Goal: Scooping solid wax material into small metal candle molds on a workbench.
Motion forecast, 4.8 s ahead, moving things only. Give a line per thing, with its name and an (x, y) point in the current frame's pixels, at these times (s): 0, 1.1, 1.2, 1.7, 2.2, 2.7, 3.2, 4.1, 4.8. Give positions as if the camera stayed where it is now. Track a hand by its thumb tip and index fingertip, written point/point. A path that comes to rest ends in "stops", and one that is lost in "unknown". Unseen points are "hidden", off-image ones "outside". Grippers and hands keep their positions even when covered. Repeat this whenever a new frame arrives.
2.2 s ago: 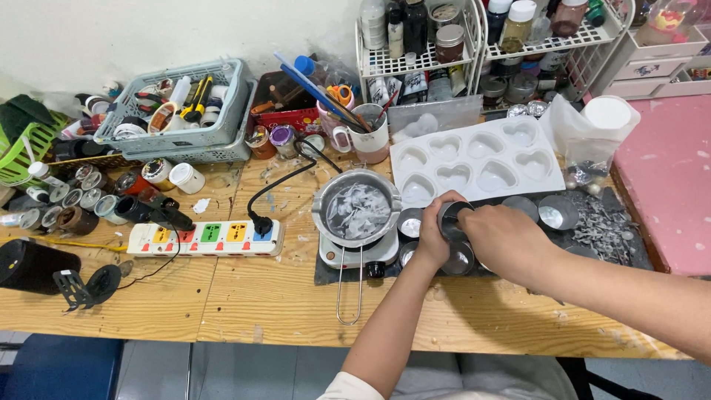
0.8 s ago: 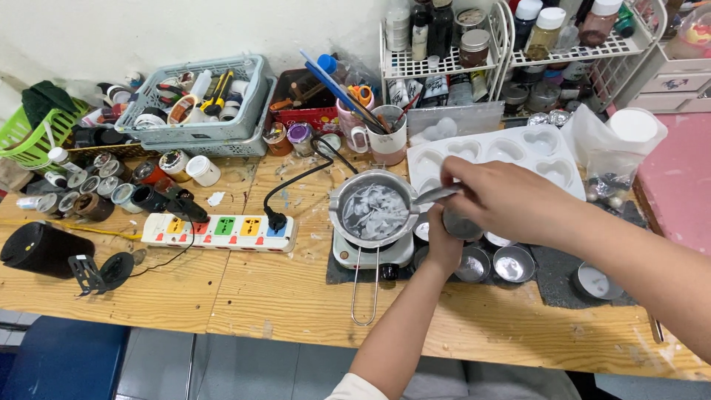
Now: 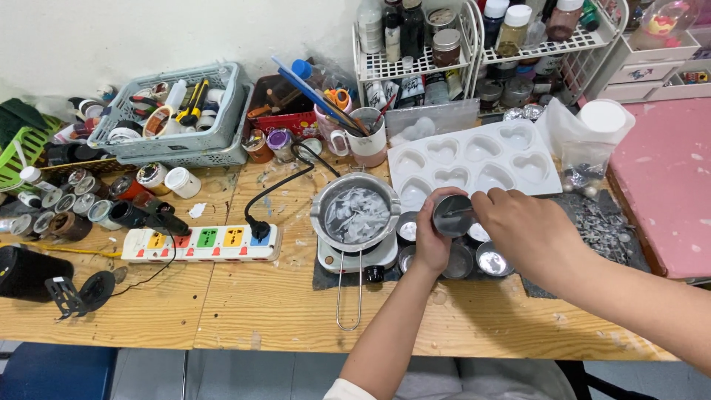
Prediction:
small round metal candle tin: (452, 216) (456, 223) (457, 226) (465, 230) (473, 231) (467, 224) (463, 221) (451, 214) (447, 207)
metal spoon: (464, 210) (463, 224) (464, 226) hidden hidden hidden (451, 196) (494, 194) (457, 196)
left hand: (425, 198)/(459, 194) (434, 202)/(467, 210) (436, 204)/(468, 211) (456, 205)/(477, 212) (465, 208)/(481, 225) (457, 202)/(478, 210) (440, 196)/(463, 203) (429, 191)/(462, 205) (420, 198)/(445, 189)
right hand: (496, 221)/(494, 212) (483, 235)/(481, 234) (475, 233)/(481, 236) (498, 246)/(494, 241) (499, 249)/(498, 247) (498, 246)/(495, 242) (446, 199)/(455, 217) (503, 200)/(506, 186) (480, 207)/(481, 204)

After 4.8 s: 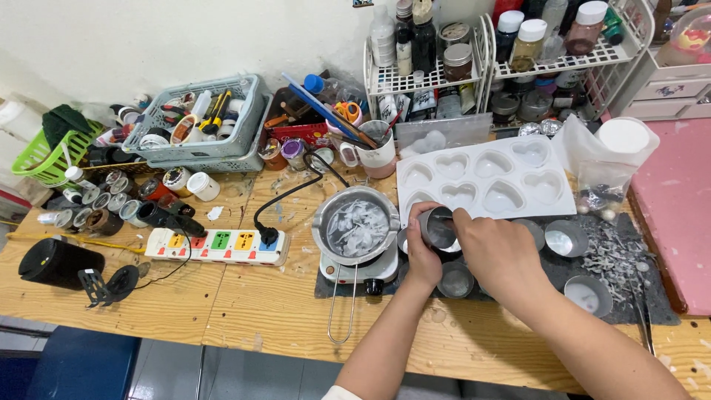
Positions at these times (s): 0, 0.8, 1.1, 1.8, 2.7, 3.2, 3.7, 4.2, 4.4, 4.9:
small round metal candle tin: (439, 229) (438, 238) (438, 239) (441, 243) (460, 248) (458, 246) (466, 248) (461, 247) (460, 243) (459, 249)
metal spoon: (447, 219) (447, 233) hidden hidden hidden hidden (508, 286) (512, 284) (516, 277) (405, 202)
left hand: (412, 218)/(439, 210) (414, 226)/(442, 220) (418, 218)/(449, 224) (422, 222)/(452, 228) (454, 224)/(468, 243) (445, 225)/(468, 240) (452, 225)/(467, 243) (446, 224)/(471, 235) (440, 220)/(467, 226) (441, 213)/(455, 230)
right hand: (469, 232)/(470, 229) (475, 253)/(473, 245) (466, 250)/(467, 246) (469, 259)/(465, 256) (476, 264)/(476, 260) (483, 266)/(482, 265) (465, 261)/(481, 264) (464, 260)/(474, 259) (456, 255)/(479, 272) (391, 212)/(418, 209)

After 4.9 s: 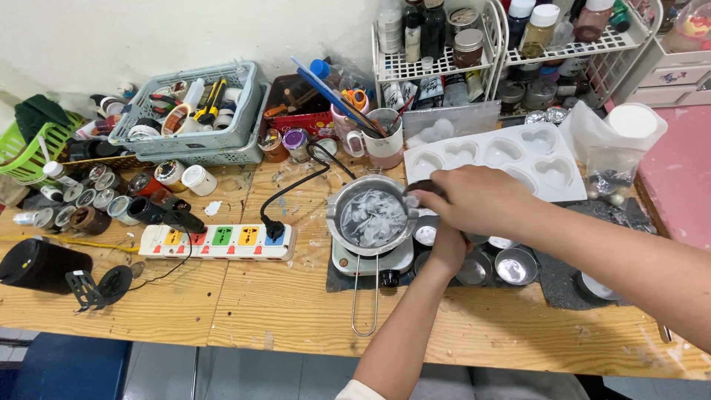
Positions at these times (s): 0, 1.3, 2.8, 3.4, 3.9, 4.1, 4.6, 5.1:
small round metal candle tin: (474, 237) (473, 230) (480, 238) (473, 222) (471, 233) (470, 237) (478, 230) (485, 239)
metal spoon: (428, 189) hidden hidden (539, 257) (396, 196) (406, 193) (482, 225) (488, 241)
left hand: (454, 201)/(469, 217) (452, 205)/(484, 219) (474, 213)/(498, 229) (452, 201)/(478, 211) (456, 203)/(473, 212) (453, 202)/(473, 200) (466, 203)/(495, 219) (469, 208)/(494, 225)
right hand: (415, 199)/(440, 195) (508, 245)/(511, 240) (507, 257)/(502, 251) (475, 231)/(491, 252) (390, 217)/(417, 190) (399, 205)/(426, 185) (521, 240)/(515, 232) (524, 255)/(524, 252)

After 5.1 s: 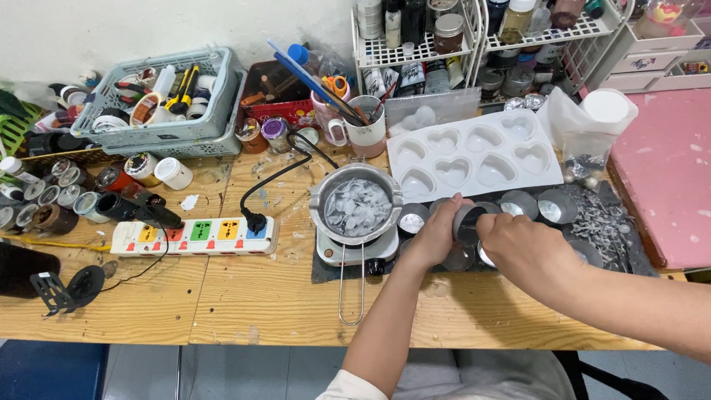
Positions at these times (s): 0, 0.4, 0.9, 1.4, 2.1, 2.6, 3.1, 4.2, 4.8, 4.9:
small round metal candle tin: (468, 224) (472, 229) (472, 226) (445, 210) (452, 213) (471, 216) (464, 213) (449, 215) (464, 222) (464, 224)
metal spoon: (471, 226) (482, 227) (497, 228) (515, 230) (401, 165) (480, 216) (474, 208) (453, 210) hidden hidden
left hand: (452, 194)/(476, 210) (463, 202)/(482, 222) (462, 202)/(485, 220) (424, 185)/(458, 199) (443, 195)/(455, 185) (454, 185)/(481, 212) (439, 194)/(474, 194) (427, 194)/(460, 199) (453, 194)/(478, 206) (455, 198)/(478, 206)
right hand: (506, 238)/(506, 235) (499, 247)/(499, 242) (504, 244)/(497, 241) (450, 206)/(472, 231) (403, 171)/(422, 163) (517, 227)/(505, 216) (518, 226)/(509, 211) (485, 227)/(486, 220) (494, 230)/(495, 230) (494, 233)/(495, 229)

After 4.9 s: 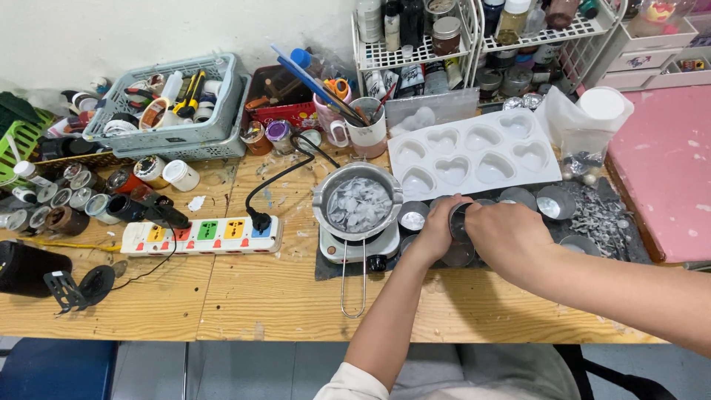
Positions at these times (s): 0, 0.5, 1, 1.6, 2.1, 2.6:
small round metal candle tin: (461, 222) (457, 224) (462, 225) (468, 221) (453, 210) hidden
metal spoon: hidden hidden hidden (526, 256) (519, 242) (385, 179)
left hand: (452, 197)/(475, 205) (453, 203)/(472, 210) (458, 202)/(475, 210) (456, 197)/(479, 209) (430, 190)/(460, 196) (450, 204)/(454, 198)
right hand: (489, 230)/(490, 226) (483, 236)/(482, 231) (489, 236)/(487, 233) (467, 228)/(483, 244) (466, 214)/(477, 240) (378, 190)/(405, 183)

